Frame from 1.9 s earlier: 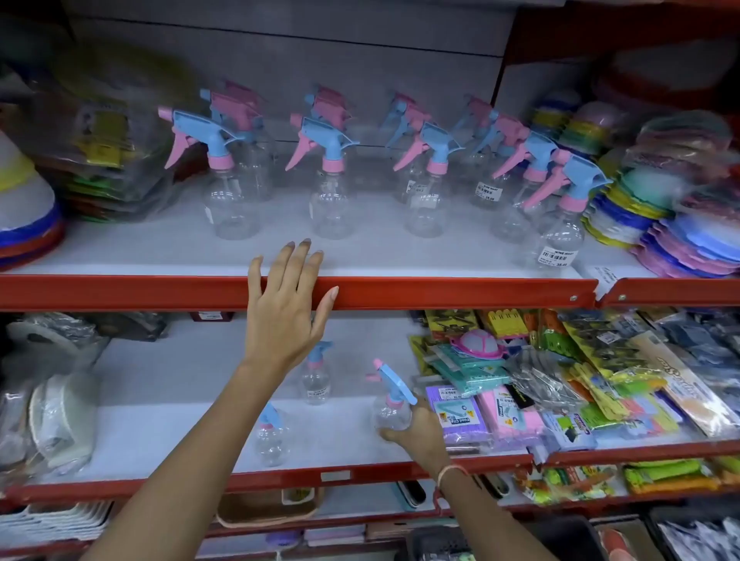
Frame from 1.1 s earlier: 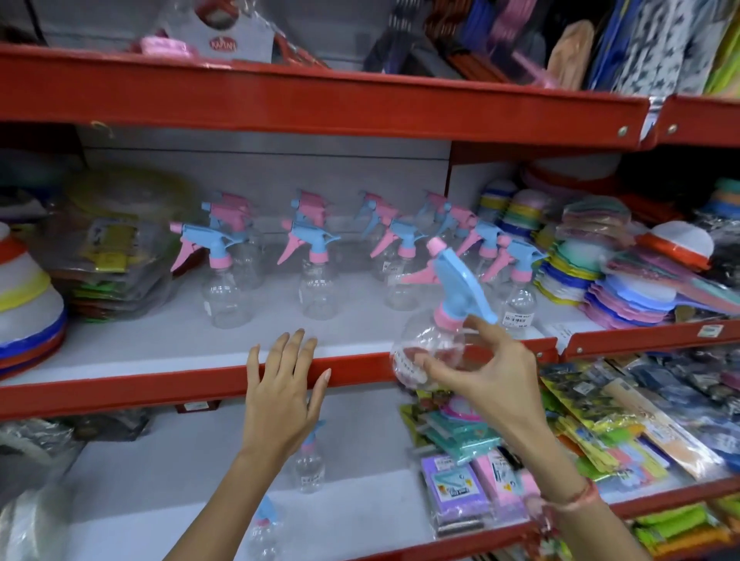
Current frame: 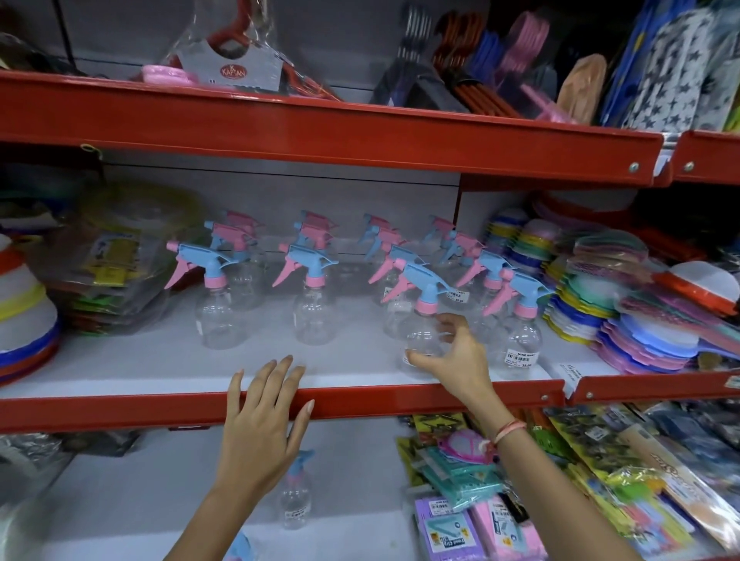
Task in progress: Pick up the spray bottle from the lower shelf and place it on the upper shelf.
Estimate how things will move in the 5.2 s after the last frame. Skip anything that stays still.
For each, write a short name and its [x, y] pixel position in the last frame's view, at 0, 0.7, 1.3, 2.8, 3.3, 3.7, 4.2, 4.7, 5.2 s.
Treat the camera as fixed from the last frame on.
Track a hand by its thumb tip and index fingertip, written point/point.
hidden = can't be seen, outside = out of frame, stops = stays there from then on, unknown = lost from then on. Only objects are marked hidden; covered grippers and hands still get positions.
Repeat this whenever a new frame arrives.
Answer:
clear spray bottle with blue head and pink trigger: [239, 551] [239, 551] [230, 557] [311, 323] stops
clear spray bottle with blue head and pink trigger: [295, 493] [295, 493] [295, 493] [295, 493] [295, 493] [295, 493] [294, 486] [275, 503] [192, 394]
left hand: [306, 403]/[297, 373] [270, 404]/[261, 366] [231, 399]/[230, 365] [232, 410]/[229, 375] [231, 412]/[228, 375] [199, 411]/[180, 362] [202, 404]/[182, 359] [200, 407]/[184, 361] [137, 397]/[130, 351]
right hand: [407, 354]/[437, 319] [397, 387]/[413, 368] outside/[261, 533] [291, 358]/[332, 313] [296, 366]/[314, 318] [296, 429]/[310, 406] [282, 522]/[312, 465] [240, 546]/[275, 502] [103, 447]/[192, 412]

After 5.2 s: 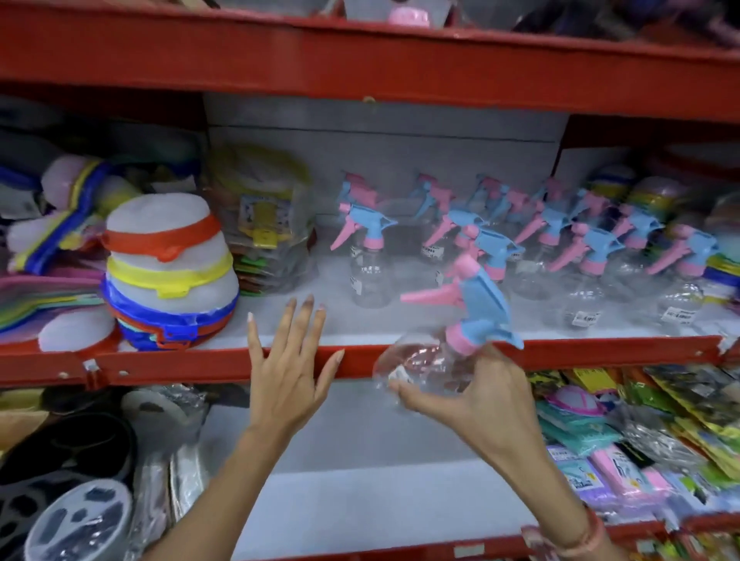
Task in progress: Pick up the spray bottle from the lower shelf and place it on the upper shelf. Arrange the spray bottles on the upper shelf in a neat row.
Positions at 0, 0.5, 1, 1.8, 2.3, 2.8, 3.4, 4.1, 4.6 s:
clear spray bottle with blue head and pink trigger: [589, 280] [589, 280] [589, 280] [589, 280] [589, 280] [589, 280] [589, 280] [603, 285] [606, 288]
clear spray bottle with blue head and pink trigger: [445, 345] [380, 282] stops
clear spray bottle with blue head and pink trigger: [684, 281] [684, 281] [684, 281] [684, 281] [684, 281] [689, 282] [699, 287] stops
left hand: [336, 350]/[316, 308] [335, 350]/[316, 307] [336, 350]/[317, 308] [360, 358]/[343, 320] [643, 327]/[646, 334] [716, 282]/[677, 276] [717, 287]/[710, 297] [635, 288]/[590, 283] [633, 288]/[610, 312]
right hand: [395, 389]/[433, 361] [350, 313]/[395, 285] [349, 307]/[392, 279] [415, 313]/[424, 283] [699, 315]/[691, 309] [729, 288]/[700, 281] outside [655, 291]/[614, 288] [698, 285]/[644, 292]

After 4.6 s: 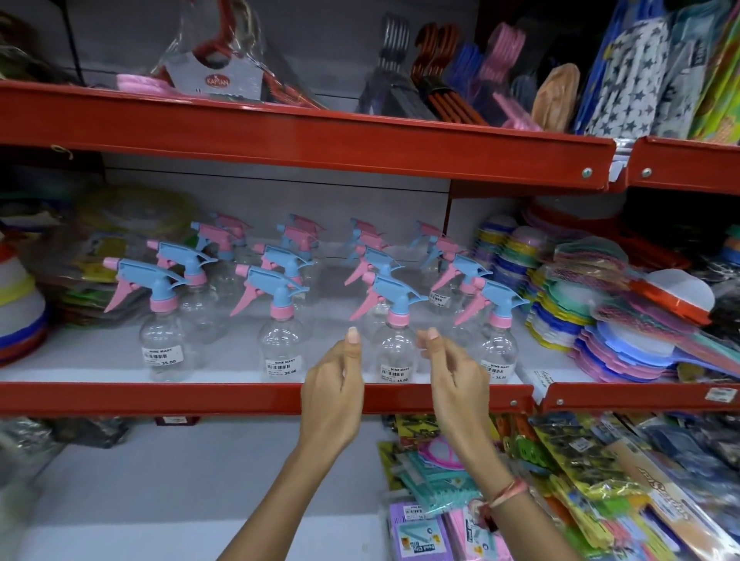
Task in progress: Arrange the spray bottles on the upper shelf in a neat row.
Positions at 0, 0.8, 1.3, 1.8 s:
left hand: [351, 330]/[371, 354] [221, 327]/[263, 338] [126, 332]/[177, 341] [94, 337]/[133, 320]
right hand: [434, 330]/[411, 336] [309, 332]/[298, 354] [224, 333]/[210, 346] [154, 338]/[185, 320]

